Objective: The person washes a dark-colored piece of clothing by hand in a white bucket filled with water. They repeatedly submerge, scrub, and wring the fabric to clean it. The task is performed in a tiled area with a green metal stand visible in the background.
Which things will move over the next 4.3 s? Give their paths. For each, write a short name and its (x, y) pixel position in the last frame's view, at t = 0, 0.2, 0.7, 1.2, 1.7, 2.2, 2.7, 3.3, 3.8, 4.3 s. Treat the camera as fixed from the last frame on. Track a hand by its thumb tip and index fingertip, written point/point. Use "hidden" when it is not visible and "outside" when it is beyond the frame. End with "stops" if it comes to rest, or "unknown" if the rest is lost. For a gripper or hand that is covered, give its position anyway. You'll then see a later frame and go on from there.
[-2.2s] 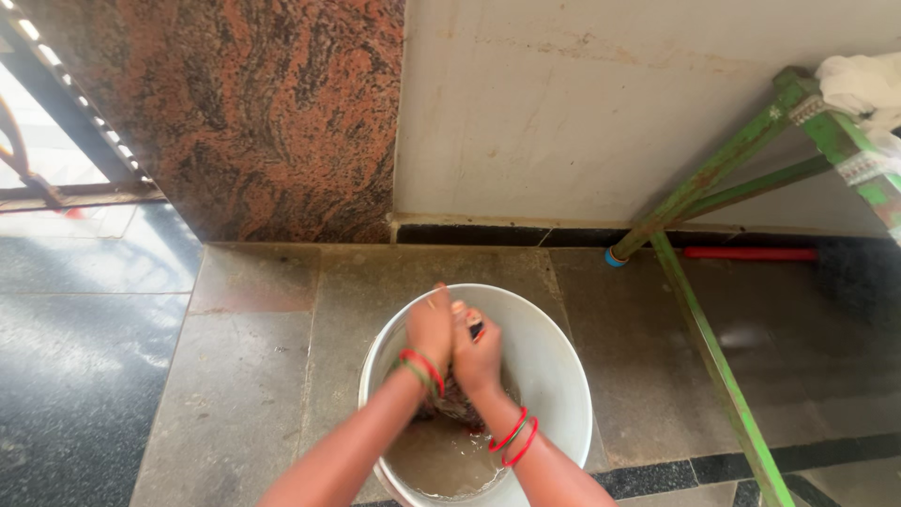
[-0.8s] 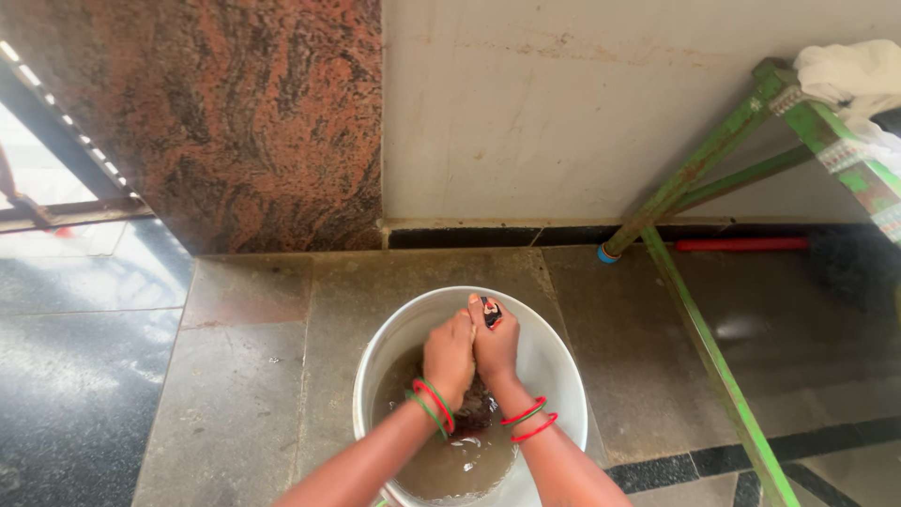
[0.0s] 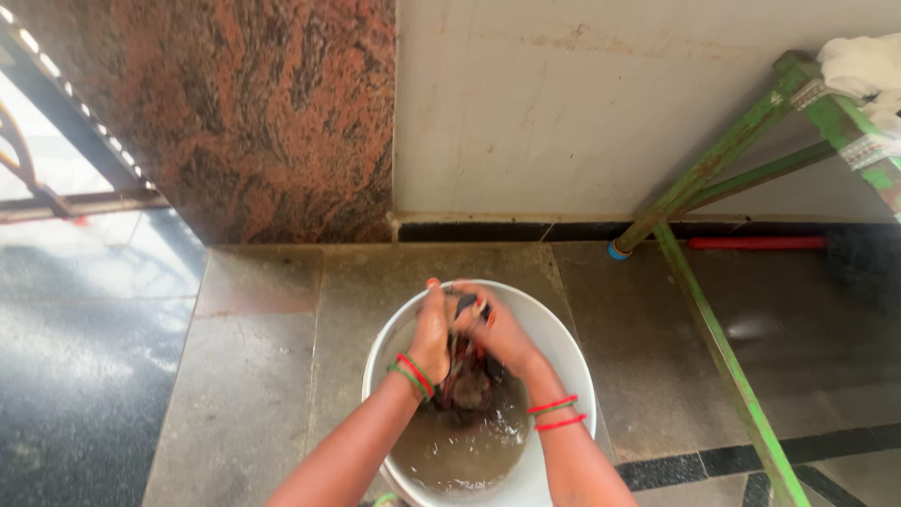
dark patterned cloth: (466, 369) (453, 391) (455, 413) (462, 407) (466, 355) (445, 388) (466, 389) (439, 387) (465, 363) (472, 385)
left hand: (431, 287)/(462, 297) (412, 299)/(439, 312) (419, 318)/(421, 330) (436, 328)/(440, 340) (442, 313)/(441, 312) (434, 315)/(452, 332) (448, 326)/(461, 337) (446, 307)/(453, 319) (431, 291)/(445, 313) (464, 313)/(476, 325)
right hand: (455, 322)/(456, 295) (426, 376)/(421, 358) (425, 421)/(428, 416) (452, 371)/(446, 356) (488, 312)/(484, 306) (444, 335)/(450, 342) (465, 301)/(469, 297) (436, 342)/(440, 334) (500, 293)/(502, 295) (489, 298)/(489, 297)

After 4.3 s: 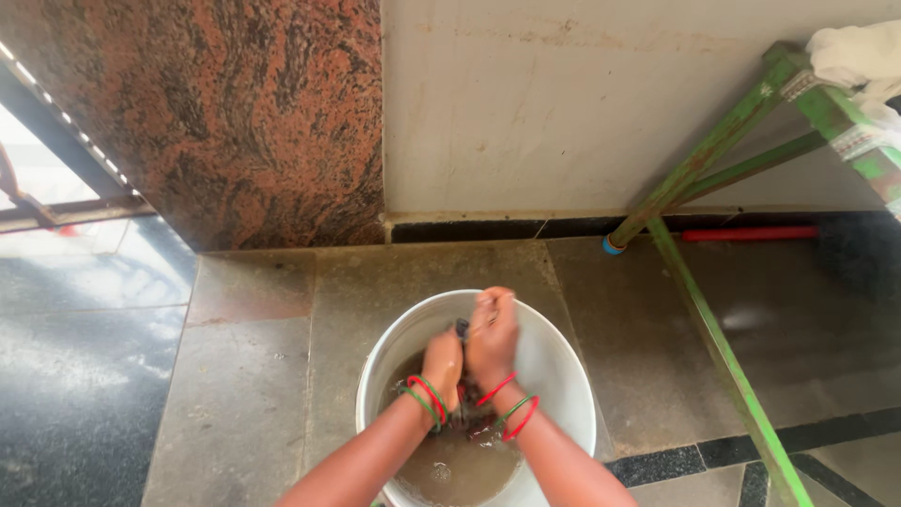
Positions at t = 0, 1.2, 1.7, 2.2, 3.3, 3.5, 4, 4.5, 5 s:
dark patterned cloth: (467, 392) (450, 415) (448, 406) (469, 398) (465, 404) (457, 379) (474, 403) (460, 422) (460, 428)
left hand: (458, 319)/(471, 331) (461, 328)/(472, 349) (467, 331)/(476, 345) (470, 335)/(485, 354) (466, 328)/(464, 347) (463, 320)/(465, 338) (472, 341)/(477, 356) (459, 330)/(469, 342) (464, 336)/(480, 346)
right hand: (484, 304)/(483, 303) (459, 324)/(466, 322) (457, 348)/(462, 340) (486, 290)/(490, 290) (478, 297)/(478, 324) (435, 372)/(444, 381) (474, 307)/(482, 330) (451, 334)/(464, 349) (449, 361)/(451, 360)

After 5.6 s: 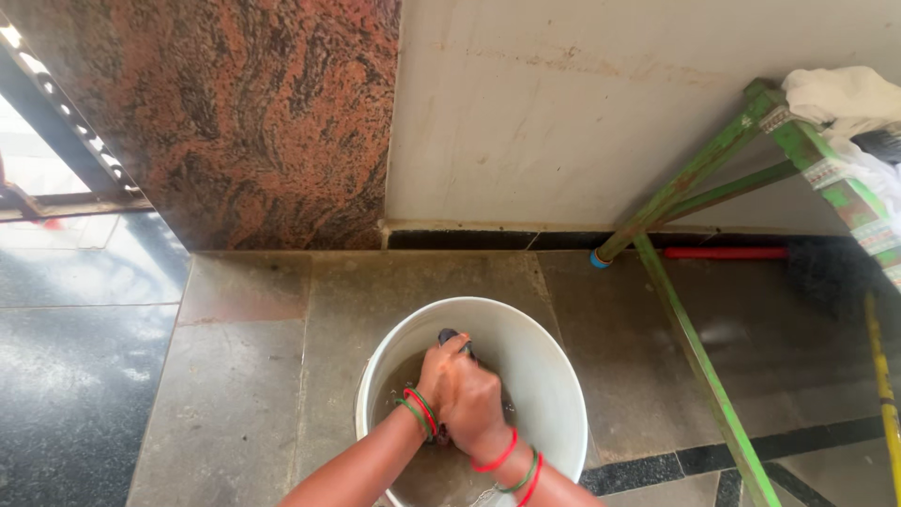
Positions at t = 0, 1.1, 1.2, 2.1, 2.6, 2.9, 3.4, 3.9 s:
dark patterned cloth: (450, 394) (485, 385) (461, 424) (467, 401) (467, 406) (466, 396) (443, 410) (466, 405)
right hand: (445, 367)/(448, 366) (535, 313)/(531, 329) (474, 344)/(474, 345) (495, 331)/(496, 345) (470, 313)/(475, 335) (473, 322)/(473, 336) (450, 363)/(453, 365) (480, 324)/(481, 324)

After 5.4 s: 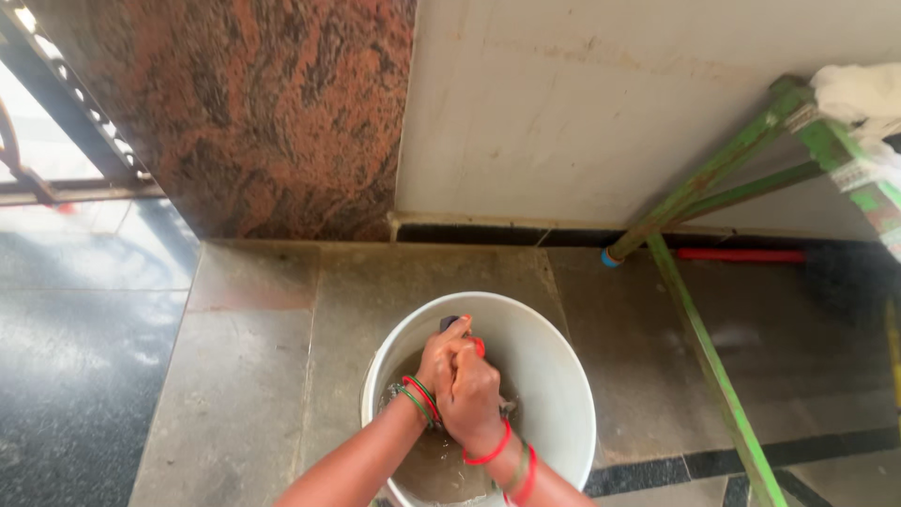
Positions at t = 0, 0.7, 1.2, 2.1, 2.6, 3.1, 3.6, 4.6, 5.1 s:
dark patterned cloth: (458, 387) (464, 424) (461, 431) (454, 378) (466, 422) (473, 407) (454, 386) (455, 389) (474, 406)
left hand: (464, 323)/(476, 332) (462, 325)/(466, 343) (463, 329)/(471, 347) (461, 324)/(465, 344) (467, 331)/(470, 352) (468, 336)/(477, 344) (455, 323)/(467, 346) (470, 329)/(471, 353) (452, 316)/(471, 344)
right hand: (454, 353)/(462, 348) (443, 364)/(454, 373) (453, 353)/(463, 370) (453, 371)/(459, 381) (461, 335)/(471, 354) (477, 333)/(479, 349) (454, 374)/(455, 379) (455, 373)/(466, 391) (475, 375)/(480, 348)

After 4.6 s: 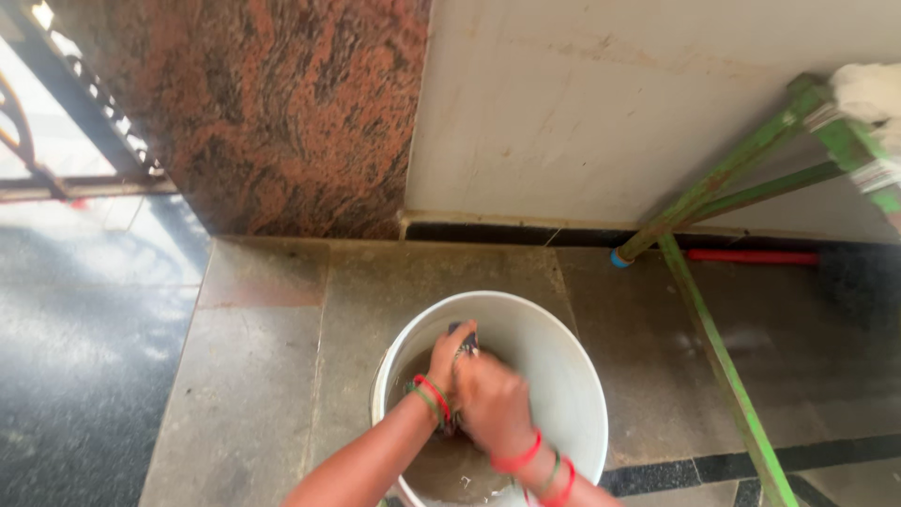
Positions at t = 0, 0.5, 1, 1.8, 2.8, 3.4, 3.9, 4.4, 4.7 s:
dark patterned cloth: (460, 377) (480, 394) (481, 398) (489, 384) (464, 399) (465, 389) (463, 415) (490, 385) (479, 409)
left hand: (475, 318)/(476, 342) (458, 304)/(477, 332) (472, 321)/(473, 345) (460, 315)/(478, 335) (468, 314)/(471, 339) (463, 306)/(493, 307) (462, 312)/(491, 309) (470, 317)/(498, 309) (441, 306)/(497, 320)
right hand: (461, 361)/(472, 379) (481, 363)/(486, 337) (485, 310)/(490, 330) (504, 316)/(494, 310) (460, 368)/(468, 384) (452, 363)/(465, 379) (455, 343)/(464, 358) (493, 297)/(500, 316) (477, 328)/(482, 336)

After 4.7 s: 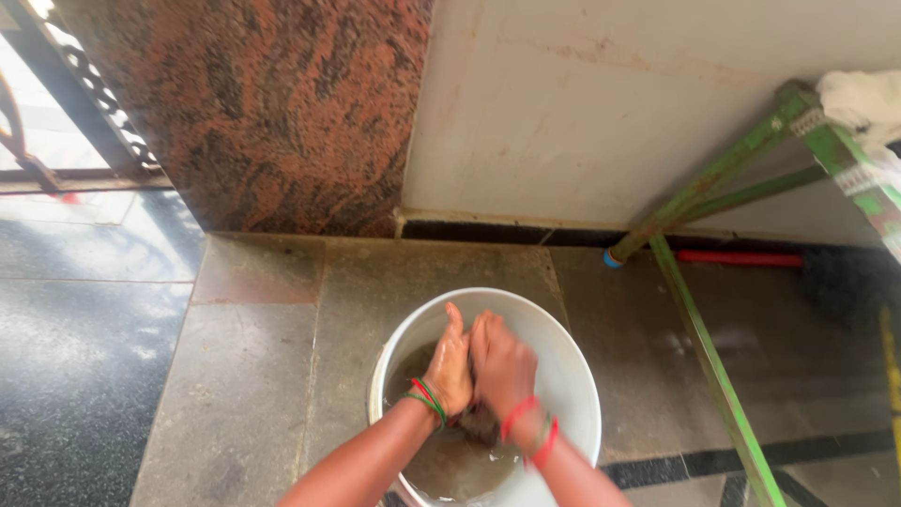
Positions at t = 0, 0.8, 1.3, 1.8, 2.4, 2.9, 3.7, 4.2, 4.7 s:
dark patterned cloth: (477, 408) (459, 404) (456, 403) (490, 388) (463, 399) (475, 407) (483, 396) (471, 391) (459, 394)
left hand: (441, 306)/(495, 321) (430, 302)/(481, 306) (434, 304)/(482, 303) (495, 345)/(495, 333) (459, 300)/(464, 327) (475, 320)/(479, 340) (478, 324)/(486, 344) (457, 304)/(466, 331) (456, 311)/(463, 324)
right hand: (476, 328)/(481, 336) (457, 351)/(466, 366) (462, 349)/(471, 363) (532, 298)/(532, 326) (482, 333)/(484, 352) (485, 310)/(483, 328) (494, 320)/(492, 337) (479, 316)/(475, 324) (468, 332)/(469, 341)

